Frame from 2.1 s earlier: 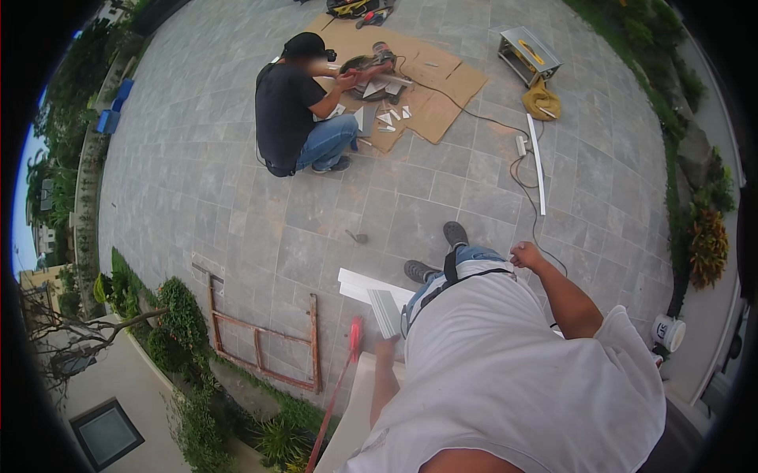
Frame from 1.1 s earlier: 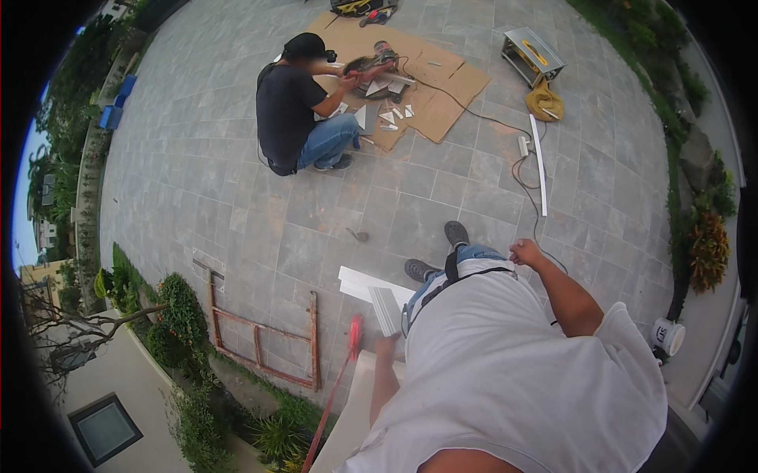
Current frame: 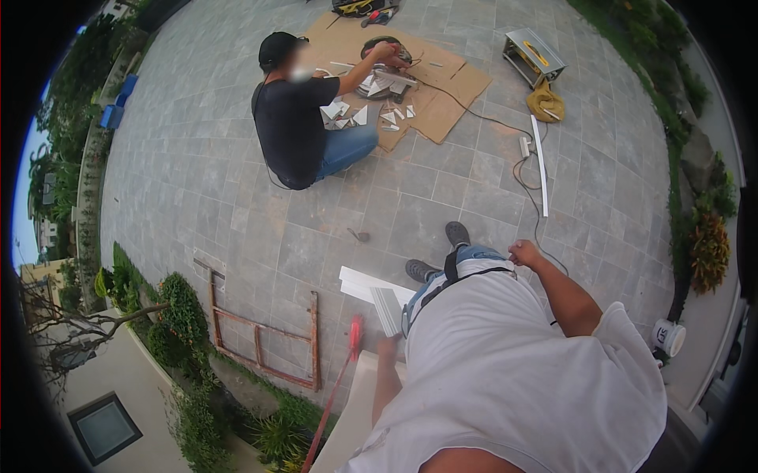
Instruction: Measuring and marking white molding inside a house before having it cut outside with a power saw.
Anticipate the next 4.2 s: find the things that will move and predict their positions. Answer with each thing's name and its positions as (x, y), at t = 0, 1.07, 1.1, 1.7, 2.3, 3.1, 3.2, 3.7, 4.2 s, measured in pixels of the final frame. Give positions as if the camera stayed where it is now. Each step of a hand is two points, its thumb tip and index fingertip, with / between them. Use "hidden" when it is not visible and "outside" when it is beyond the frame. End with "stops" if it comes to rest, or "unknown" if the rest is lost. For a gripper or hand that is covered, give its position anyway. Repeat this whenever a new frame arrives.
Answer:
short white molding piece: (386, 311) (385, 311) (384, 314) (368, 295) (292, 277) (247, 251) (244, 246) (194, 210) (196, 195)
red pencil: hidden (404, 287) (388, 303) (295, 420) (228, 365) (147, 290) (143, 282) (149, 197) (234, 149)
left hand: (402, 335)/(397, 337) (396, 337)/(392, 339) (397, 339)/(391, 340) (373, 324)/(367, 325) (306, 299)/(306, 306) (243, 276)/(241, 278) (233, 267)/(232, 269) (194, 235)/(195, 239) (190, 211)/(188, 214)
right hand: (509, 249)/(509, 252) (394, 289)/(391, 290) (375, 308)/(372, 308) (313, 431)/(307, 433) (234, 379)/(232, 379) (145, 298)/(146, 299) (143, 290)/(144, 291) (144, 204)/(151, 204) (228, 151)/(234, 152)

